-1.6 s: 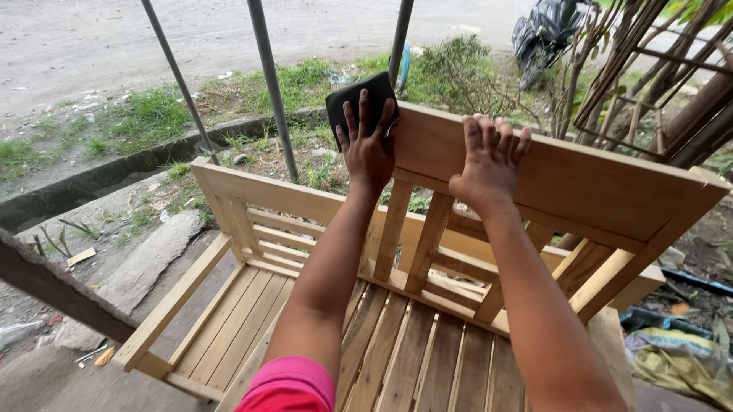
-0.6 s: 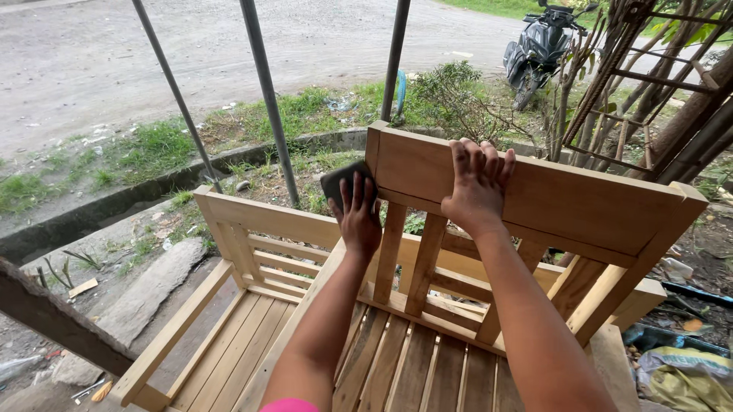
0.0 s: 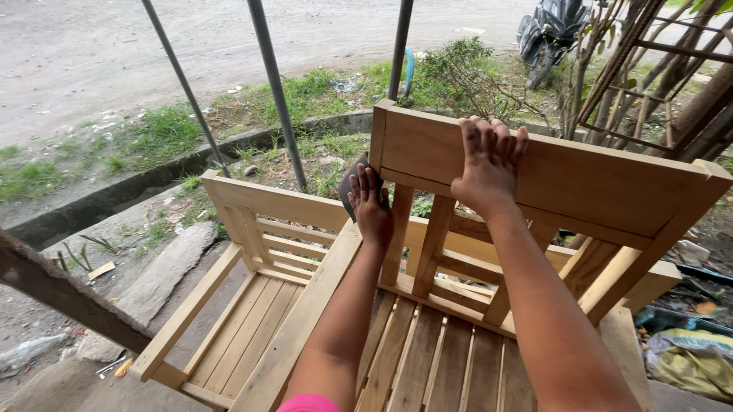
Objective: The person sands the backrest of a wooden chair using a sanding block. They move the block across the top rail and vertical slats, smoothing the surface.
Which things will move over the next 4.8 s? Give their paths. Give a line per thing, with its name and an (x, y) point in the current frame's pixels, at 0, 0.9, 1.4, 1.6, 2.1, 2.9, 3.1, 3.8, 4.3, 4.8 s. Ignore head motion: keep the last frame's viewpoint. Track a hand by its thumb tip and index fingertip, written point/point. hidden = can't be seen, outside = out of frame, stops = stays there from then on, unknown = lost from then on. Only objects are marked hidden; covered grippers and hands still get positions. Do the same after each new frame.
black sanding pad: (360, 187) (422, 171) (401, 154) (460, 163) (441, 141) (450, 125) (446, 115) (491, 202) (491, 288) (473, 238)
left hand: (382, 189)/(367, 169) (446, 191)/(450, 168) (438, 162)/(434, 134) (507, 176)/(491, 145) (466, 165)/(472, 124) (480, 147)/(484, 116) (470, 126)/(464, 101) (486, 212)/(484, 196) (493, 282)/(487, 266) (478, 254)/(497, 247)
right hand: (470, 182)/(464, 123) (573, 249)/(656, 219) (585, 257)/(620, 207) (581, 254)/(619, 197) (588, 254)/(609, 206) (563, 287)/(580, 237) (572, 314)/(591, 265) (559, 294)/(579, 233) (531, 285)/(550, 234) (531, 293)/(553, 245)

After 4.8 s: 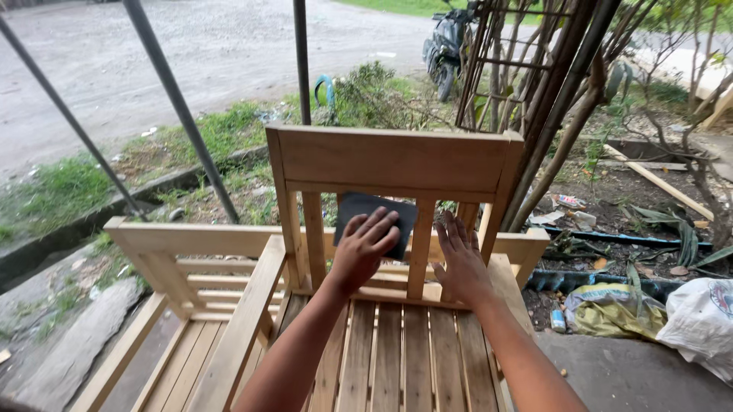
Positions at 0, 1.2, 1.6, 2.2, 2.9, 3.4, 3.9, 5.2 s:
black sanding pad: (374, 225) (358, 151) (416, 157) (358, 154) (401, 165) (464, 160) (461, 161) (465, 180)
left hand: (381, 239)/(394, 229) (370, 170)/(380, 145) (418, 178)/(423, 163) (395, 159)/(391, 159) (441, 174)/(439, 171) (490, 171)/(499, 147) (480, 188)/(491, 165) (490, 194)/(499, 169)
right hand: (433, 265)/(442, 221) (442, 206)/(458, 159) (455, 213)/(469, 182) (473, 226)/(492, 184) (473, 233)/(491, 188) (491, 236)/(510, 191) (482, 230)/(501, 185) (496, 236)/(511, 193)

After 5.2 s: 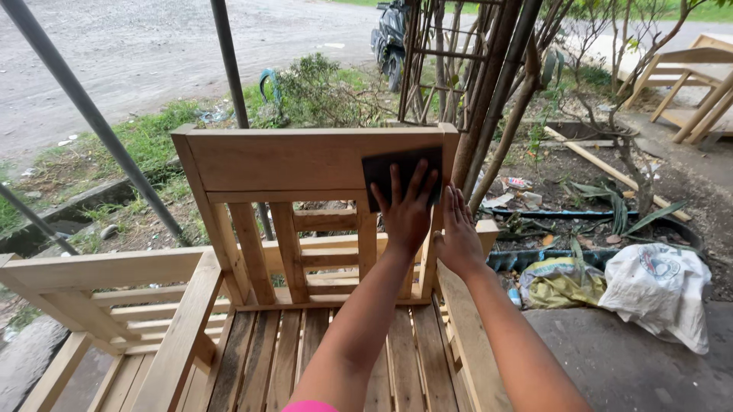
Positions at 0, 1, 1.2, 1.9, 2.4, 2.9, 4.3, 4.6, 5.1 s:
black sanding pad: (403, 177) (371, 205) (323, 213) (327, 225) (328, 227) (311, 226) (322, 223) (323, 220) (316, 238)
left hand: (429, 190)/(434, 164) (382, 219)/(395, 199) (332, 231)/(350, 209) (346, 238)/(352, 215) (334, 242)/(349, 215) (334, 233)/(341, 204) (336, 225)/(347, 203) (344, 222)/(345, 203) (328, 249)/(334, 216)
right hand: (439, 232)/(449, 188) (425, 236)/(433, 192) (429, 246)/(433, 203) (368, 229)/(381, 211) (368, 223)/(372, 209) (366, 220)/(374, 210) stops

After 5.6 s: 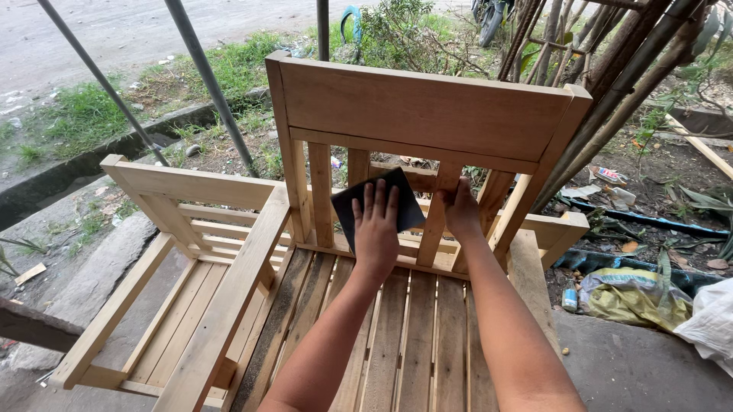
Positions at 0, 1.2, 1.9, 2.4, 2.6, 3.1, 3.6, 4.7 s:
black sanding pad: (377, 207) (406, 188) (332, 215) (357, 220) (368, 173) (364, 218) (360, 224) (358, 214)
left hand: (388, 221)/(392, 189) (408, 190)/(408, 163) (343, 228)/(324, 197) (363, 222)/(353, 195) (371, 212)/(362, 174) (367, 234)/(357, 186) (371, 237)/(352, 193) (370, 213)/(357, 187)
right hand: (441, 190)/(453, 184) (447, 188)/(455, 181) (444, 188)/(458, 179) (428, 203)/(411, 166) (423, 206)/(408, 168) stops

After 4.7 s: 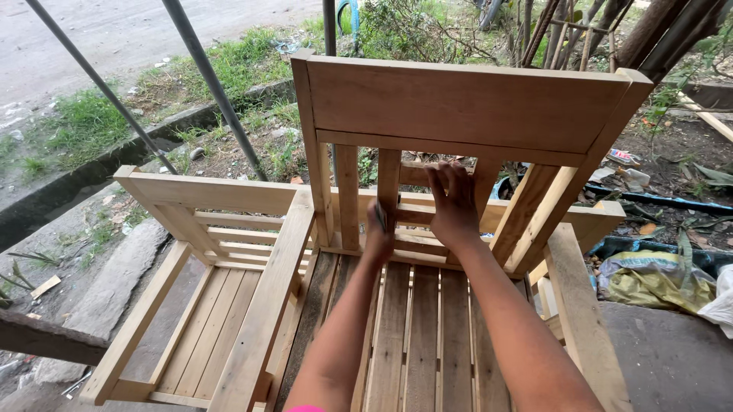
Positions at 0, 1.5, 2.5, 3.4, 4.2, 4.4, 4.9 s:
black sanding pad: (380, 215) (346, 214) (350, 189) (363, 180) (333, 146) (341, 198) (336, 191)
left hand: (391, 214)/(378, 187) (360, 206)/(341, 196) (355, 217)/(340, 185) (393, 193)/(358, 168) (364, 153)/(356, 151) (366, 195)/(361, 196) (357, 183)/(352, 188)
right hand: (447, 209)/(428, 168) (397, 199)/(408, 156) (392, 206)/(407, 161) (408, 195)/(407, 158) stops

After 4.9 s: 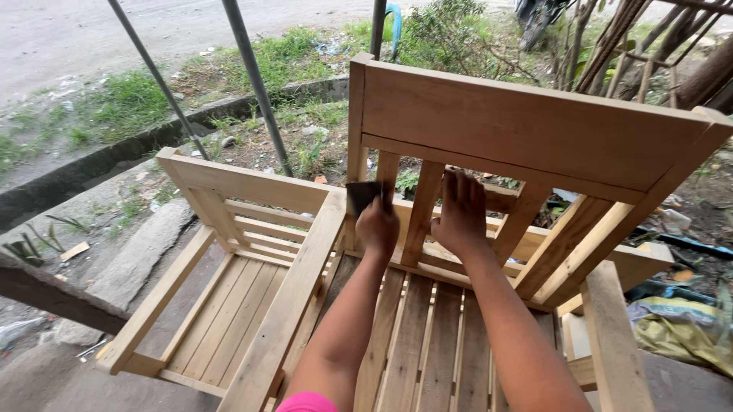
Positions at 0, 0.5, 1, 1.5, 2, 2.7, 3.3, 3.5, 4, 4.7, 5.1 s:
black sanding pad: (366, 198) (377, 174) (380, 148) (372, 148) (367, 170) (368, 228) (362, 215) (362, 240) (364, 236) (366, 231) (359, 226)
left hand: (389, 192)/(383, 196) (403, 171)/(397, 183) (400, 153)/(396, 163) (389, 144)/(386, 153) (387, 164)/(382, 177) (389, 224)/(382, 230) (383, 226)/(378, 224) (383, 233)/(378, 229) (391, 234)/(386, 243) (390, 239)/(390, 238) (380, 228)/(377, 223)

